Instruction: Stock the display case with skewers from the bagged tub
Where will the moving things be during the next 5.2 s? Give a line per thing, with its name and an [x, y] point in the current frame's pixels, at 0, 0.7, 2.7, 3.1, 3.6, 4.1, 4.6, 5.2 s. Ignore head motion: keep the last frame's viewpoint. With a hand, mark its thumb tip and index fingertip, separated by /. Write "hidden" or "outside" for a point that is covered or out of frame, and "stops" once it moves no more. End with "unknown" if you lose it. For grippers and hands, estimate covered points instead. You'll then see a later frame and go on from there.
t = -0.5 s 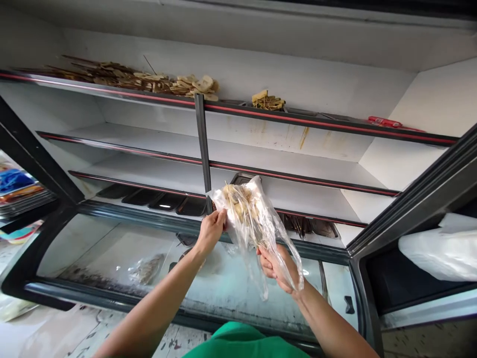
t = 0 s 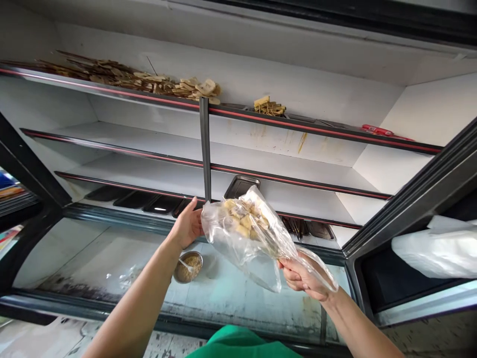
clear plastic bag: [250, 239] [229, 227] hidden [260, 231] [313, 184] [330, 161] [319, 166] [320, 165]
bunch of yellow food skewers: [253, 224] [259, 239] [300, 179] [265, 140] [316, 91] [310, 100] [303, 107] [302, 109]
left hand: [205, 203]/[214, 214] [203, 196]/[203, 196] unknown
right hand: [280, 256]/[282, 269] [295, 269]/[300, 279] [345, 239]/[337, 253] [284, 179]/[284, 194] [317, 114]/[321, 118] [311, 110]/[318, 106] [307, 115]/[315, 112] [308, 115]/[315, 111]

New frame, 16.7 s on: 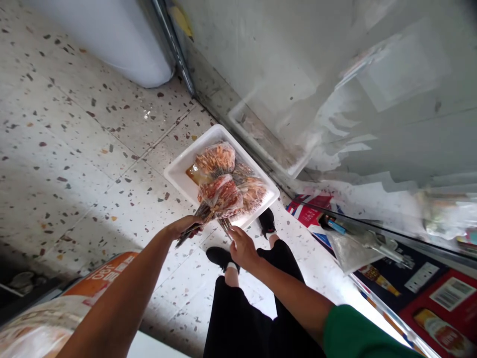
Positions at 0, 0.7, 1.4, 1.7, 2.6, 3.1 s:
bunch of red meat skewers: [216, 199] [215, 200] [214, 200] [211, 209] [232, 229] [213, 265]
thin stained plastic bag: [221, 196] [220, 197] [219, 198] [215, 206] [245, 219] [216, 246]
left hand: [207, 220]/[203, 227] [198, 224]/[193, 227] [200, 222]/[190, 227] [196, 237]/[185, 246] [214, 314]/[208, 318] [203, 352]/[230, 334]
right hand: [233, 246]/[224, 234] [236, 284]/[235, 276] [236, 283]/[234, 277] [242, 278]/[240, 273] [278, 279]/[278, 249] [248, 325]/[257, 252]

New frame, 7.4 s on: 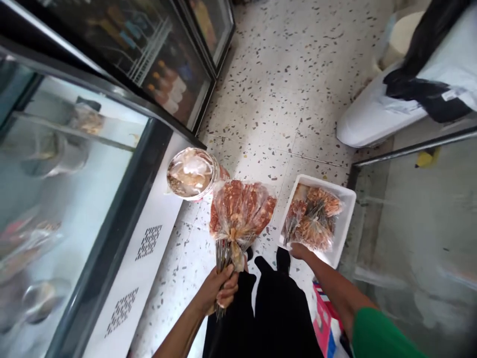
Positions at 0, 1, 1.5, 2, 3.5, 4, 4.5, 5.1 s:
bunch of red meat skewers: [237, 219] hidden hidden outside outside outside [18, 191] [105, 190]
thin stained plastic bag: [241, 211] hidden hidden outside outside [25, 196] [90, 177] [159, 176]

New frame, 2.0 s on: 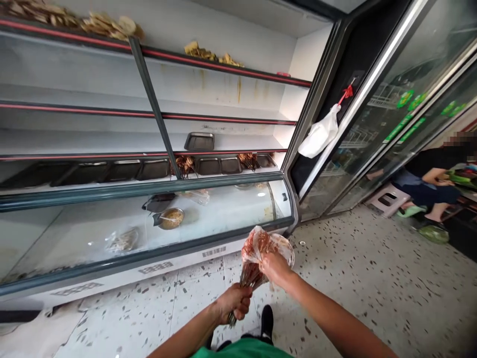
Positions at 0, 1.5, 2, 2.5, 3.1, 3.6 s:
bunch of red meat skewers: [257, 256] [276, 229] [285, 226] [292, 229] [296, 244] [288, 255]
thin stained plastic bag: [268, 249] [282, 228] [284, 225] [289, 230] [288, 242] [284, 249]
left hand: [256, 288]/[246, 294] [284, 252]/[285, 259] [289, 245]/[293, 248] [295, 247]/[298, 251] [297, 257]/[296, 269] [289, 266]/[286, 281]

